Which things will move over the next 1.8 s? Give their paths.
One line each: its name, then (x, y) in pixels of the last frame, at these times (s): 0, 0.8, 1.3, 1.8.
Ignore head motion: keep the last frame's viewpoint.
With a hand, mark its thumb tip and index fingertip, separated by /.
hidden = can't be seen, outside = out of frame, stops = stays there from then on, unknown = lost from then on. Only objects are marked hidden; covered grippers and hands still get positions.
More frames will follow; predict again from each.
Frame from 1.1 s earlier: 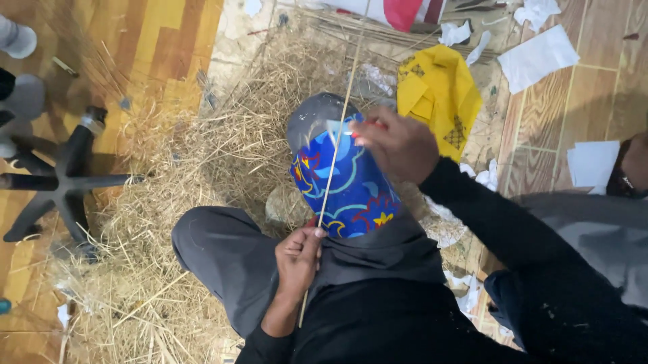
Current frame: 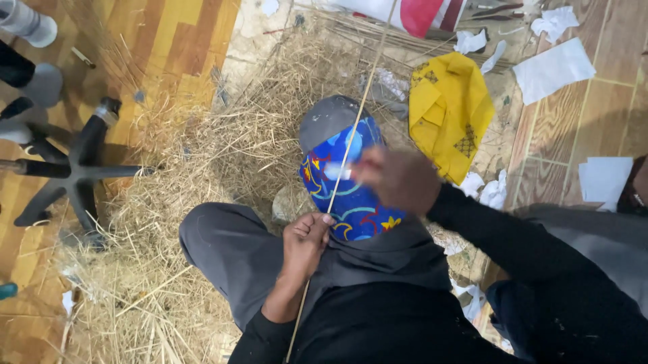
long thin bamboo stick: (341, 172) (344, 163) stops
red-handled knife: (350, 173) (363, 181) (363, 179) (362, 171)
right hand: (364, 176)/(355, 172) (343, 192)/(344, 194) (339, 190)/(343, 197) (352, 179)/(357, 147)

